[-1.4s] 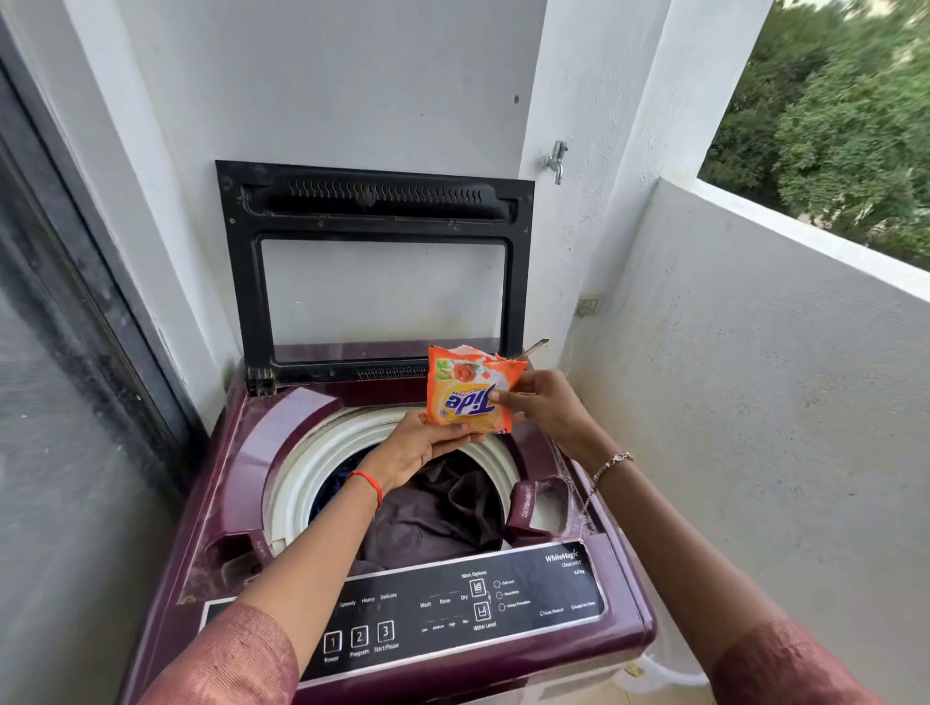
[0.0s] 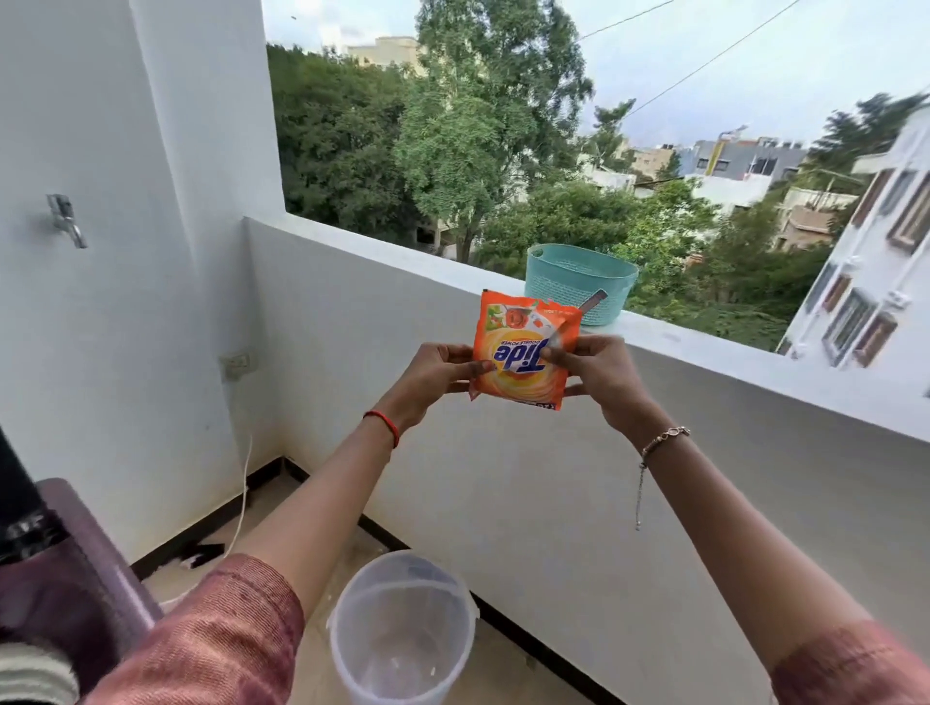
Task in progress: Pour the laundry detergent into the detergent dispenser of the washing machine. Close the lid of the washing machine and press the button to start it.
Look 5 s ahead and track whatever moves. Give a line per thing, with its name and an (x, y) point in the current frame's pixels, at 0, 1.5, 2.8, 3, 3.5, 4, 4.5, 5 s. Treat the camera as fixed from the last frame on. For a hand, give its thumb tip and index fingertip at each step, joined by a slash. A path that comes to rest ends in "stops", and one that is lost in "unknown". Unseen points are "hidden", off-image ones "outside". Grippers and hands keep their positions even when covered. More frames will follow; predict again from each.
orange Tide detergent packet: (523, 350) (594, 264) (582, 251) (596, 258) (596, 258) hidden hidden hidden
metal spoon: (580, 313) (634, 239) hidden hidden hidden hidden hidden hidden
left hand: (491, 361)/(493, 358) (562, 260)/(562, 264) (567, 237)/(568, 236) (540, 282)/(541, 280) (389, 420)/(385, 414) outside outside outside
right hand: (541, 352)/(539, 351) (600, 265)/(610, 270) (598, 235)/(599, 248) (567, 266)/(571, 277) (408, 399)/(413, 406) (6, 686)/(43, 700) outside outside

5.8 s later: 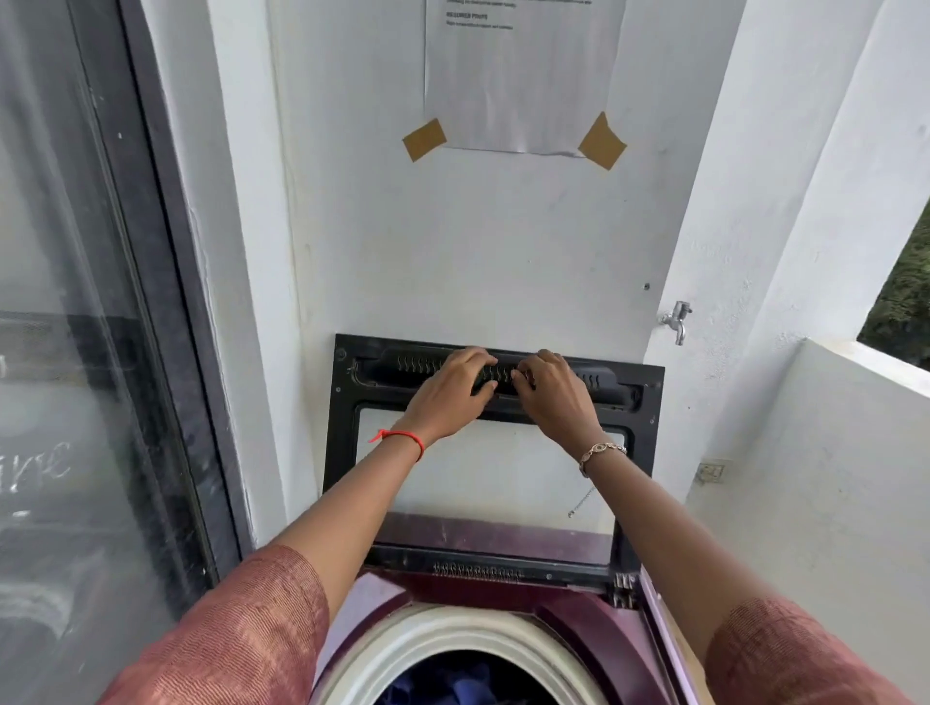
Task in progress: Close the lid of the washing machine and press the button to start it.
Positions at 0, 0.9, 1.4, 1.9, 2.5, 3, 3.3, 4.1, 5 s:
washing machine lid with glass window: (490, 465) (491, 464) (498, 482) (494, 558) outside outside outside outside outside
left hand: (493, 380)/(493, 360) (481, 364)/(480, 343) (479, 408)/(486, 370) (483, 600)/(469, 538) outside outside outside outside outside
right hand: (517, 367)/(526, 375) (510, 368)/(520, 356) (514, 413)/(537, 388) (517, 627)/(550, 585) outside outside outside outside outside

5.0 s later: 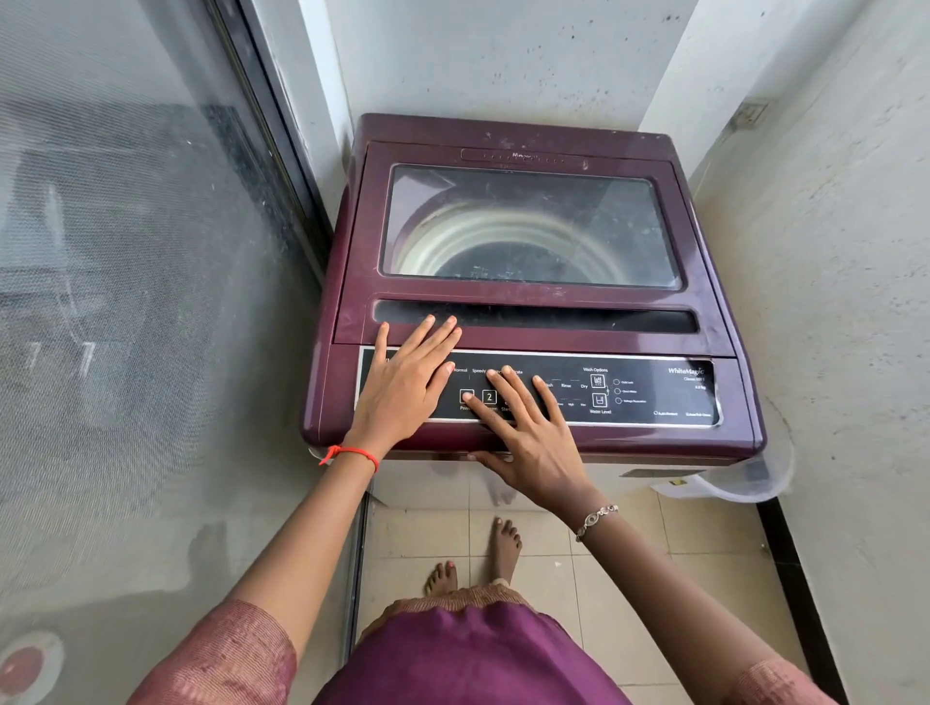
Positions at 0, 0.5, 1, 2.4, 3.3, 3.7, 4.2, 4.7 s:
right hand: (473, 445)/(471, 388) (473, 447)/(471, 388) (526, 419)/(539, 366) (607, 382)/(602, 380) (610, 379)/(603, 382) (522, 393)/(517, 378) (517, 396)/(516, 396) (517, 396)/(516, 395)

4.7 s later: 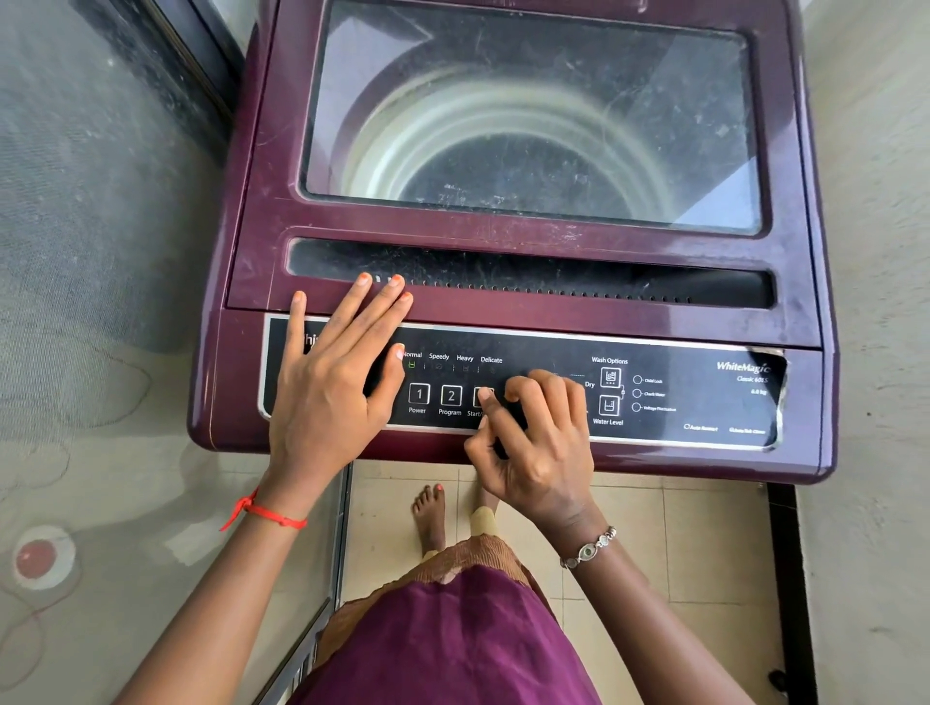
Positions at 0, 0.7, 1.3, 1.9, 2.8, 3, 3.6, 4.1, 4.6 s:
left hand: (393, 340)/(403, 291) (405, 335)/(404, 261) (453, 217)/(447, 148) (458, 214)/(455, 156) (457, 215)/(455, 156) (460, 213)/(454, 157) (454, 213)/(453, 154) stops
right hand: (490, 399)/(493, 387) (585, 348)/(563, 330) (604, 210)/(629, 146) (602, 208)/(605, 172) (599, 212)/(611, 165) (601, 212)/(612, 166) (602, 214)/(611, 161) (606, 216)/(611, 161) (601, 210)/(610, 162)

